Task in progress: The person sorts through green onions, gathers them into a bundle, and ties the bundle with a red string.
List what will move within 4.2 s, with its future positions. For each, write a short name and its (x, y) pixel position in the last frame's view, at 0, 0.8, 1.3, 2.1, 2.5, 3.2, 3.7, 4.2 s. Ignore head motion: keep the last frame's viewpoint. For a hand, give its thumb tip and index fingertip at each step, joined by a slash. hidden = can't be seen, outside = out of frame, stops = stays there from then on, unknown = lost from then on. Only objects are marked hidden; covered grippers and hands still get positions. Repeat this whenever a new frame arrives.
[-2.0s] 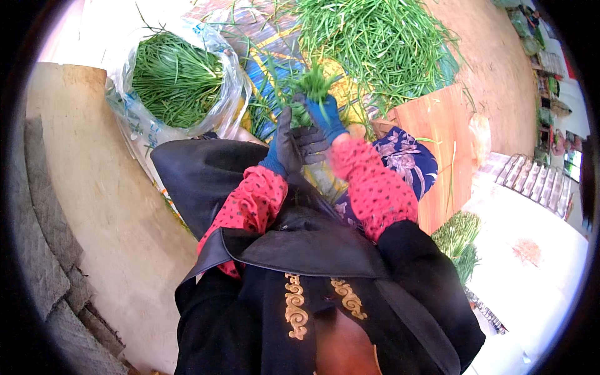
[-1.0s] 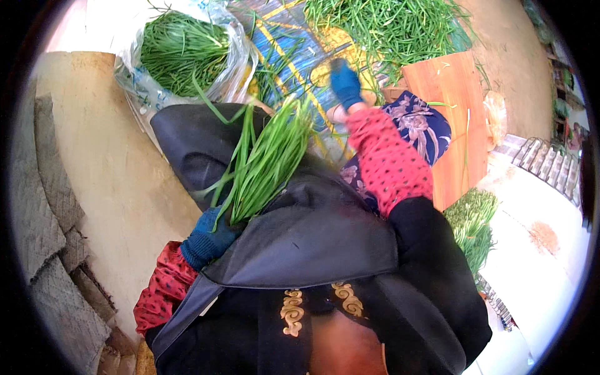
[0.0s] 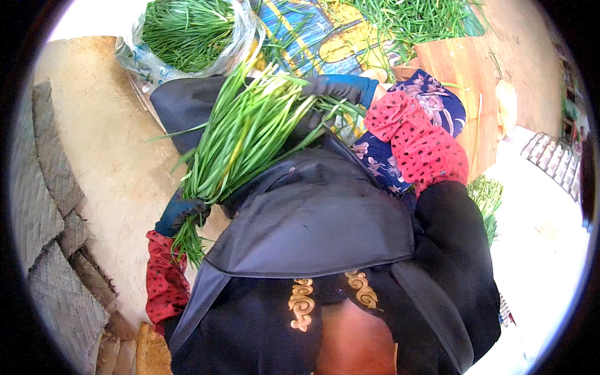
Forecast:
bunch of green onions: (242, 139) (212, 118) (211, 123) (225, 128) (234, 117) (226, 134) (239, 126) (241, 122)
left hand: (202, 206)/(206, 189) (187, 192)/(187, 178) (213, 187)/(200, 165) (196, 183)/(200, 179) (196, 171)/(202, 165) (199, 172)/(204, 160) (204, 179)/(206, 167) (207, 182)/(208, 170)
right hand: (310, 90)/(292, 101) (292, 72)/(285, 76) (238, 106)/(241, 105) (280, 88)/(281, 91) (284, 49)/(279, 44) (261, 91)/(235, 73) outside (297, 44)/(292, 38)

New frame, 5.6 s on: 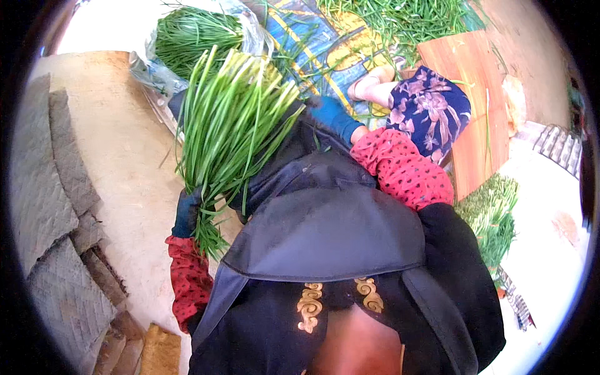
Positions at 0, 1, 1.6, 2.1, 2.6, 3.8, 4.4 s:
bunch of green onions: (228, 131) (287, 135) (310, 136) (316, 136) (307, 146) (312, 150) (291, 143)
left hand: (199, 186)/(204, 183) (230, 204)/(231, 178) (270, 107)/(255, 81) (300, 142)/(300, 114) (292, 139)/(301, 127) (306, 157)/(307, 131) (273, 150)/(279, 132)
right hand: (307, 104)/(307, 99) (320, 70)/(305, 70) (338, 68)/(323, 66) (332, 51)/(315, 49) (327, 112)/(316, 90) (304, 91)/(304, 81) (312, 106)/(320, 76)

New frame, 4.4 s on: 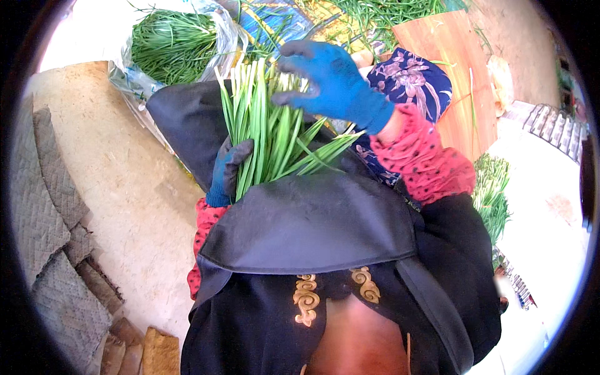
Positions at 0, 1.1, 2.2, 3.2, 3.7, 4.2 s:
bunch of green onions: (267, 136) (280, 133) (275, 124) (340, 44) (223, 21) (226, 89)
left hand: (248, 144)/(254, 126) (263, 158)/(257, 129) (282, 162)/(278, 123) (220, 153)/(214, 124) (281, 15)/outside (181, 73)/(198, 34)
right hand: (282, 96)/(291, 65) (333, 37)/(329, 24) (284, 73)/(266, 57) outside (166, 7)/outside (242, 125)/(233, 35)

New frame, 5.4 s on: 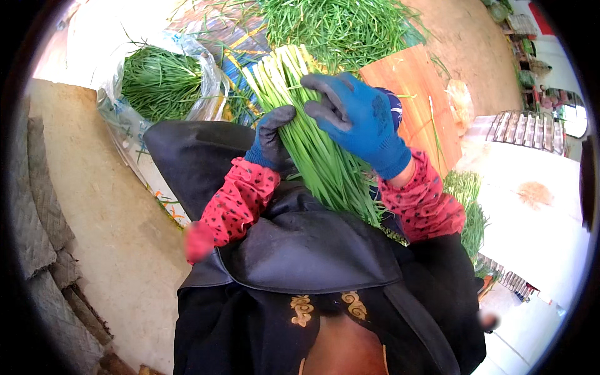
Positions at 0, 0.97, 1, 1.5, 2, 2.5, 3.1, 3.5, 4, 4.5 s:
bunch of green onions: (319, 141) (315, 138) (314, 139) (312, 136) (313, 141) (319, 142) (315, 140) (320, 141) (328, 151) (311, 111)
left hand: (282, 115)/(297, 106) (286, 115)/(301, 106) (285, 116)/(301, 106) (285, 112)/(310, 92) (279, 118)/(291, 113) (290, 123)/(308, 123) (288, 113)/(310, 109) (298, 113)/(312, 106) (289, 116)/(302, 107) (290, 79)/(309, 73)
right hand: (309, 111)/(310, 90) (328, 79)/(333, 77) (324, 83)/(331, 79) (329, 70)/(329, 68) (295, 102)/(301, 101) (322, 53)/(314, 66) (293, 83)/(317, 58) (306, 74)/(313, 59) (266, 63)/(269, 36) (313, 144)/(338, 98)

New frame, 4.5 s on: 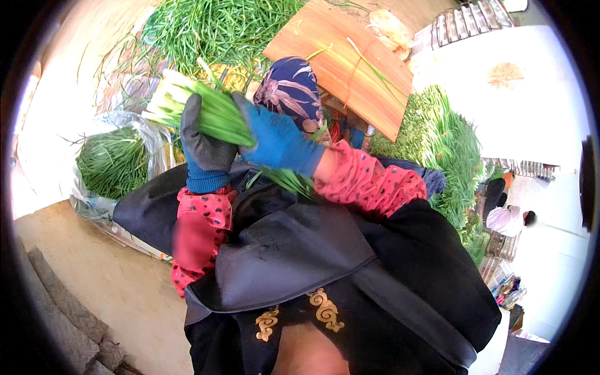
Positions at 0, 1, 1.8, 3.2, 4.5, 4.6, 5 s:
bunch of green onions: (223, 120) (274, 104) (352, 107) hidden hidden hidden hidden
bunch of green onions: hidden hidden hidden hidden (119, 150) (119, 156) (130, 160)
left hand: (188, 105)/(206, 88) (258, 79)/(274, 69) (190, 77)/(224, 64) (87, 189)/(94, 170) (131, 158)/(139, 148) (133, 160)/(139, 152) (141, 157)/(144, 157)
right hand: (241, 147)/(241, 95) (286, 143)/(295, 93) (357, 126)/(337, 103) (317, 53)/(317, 32) (141, 148)/(137, 143) (141, 155)/(136, 149) (141, 139)/(140, 137)

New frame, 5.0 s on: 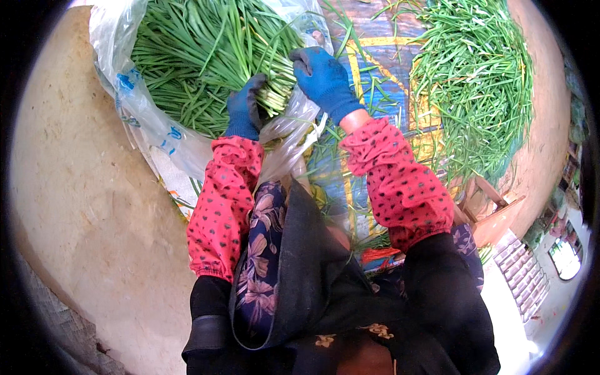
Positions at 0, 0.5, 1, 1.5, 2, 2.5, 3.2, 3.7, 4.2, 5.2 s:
bunch of green onions: (239, 61) (209, 79) (201, 87) (210, 84) (275, 79) (282, 108) (426, 157) (442, 141) (441, 153) (316, 264)
left hand: (260, 77)/(262, 77) (199, 125)/(212, 110) (195, 135)/(208, 117) (236, 119)/(232, 110) (273, 142)/(271, 130) (267, 125)/(279, 112) (382, 181)/(394, 140) (363, 175)/(383, 120) (392, 278)/(401, 262) (280, 306)/(286, 285)
right hand: (291, 70)/(291, 61) (241, 132)/(249, 117) (261, 93)/(276, 87) (228, 116)/(240, 115) (311, 121)/(297, 116) (321, 176)/(311, 160) (436, 181)/(428, 150) (420, 153)/(421, 131) (415, 166)/(411, 149) (398, 234)/(385, 215)

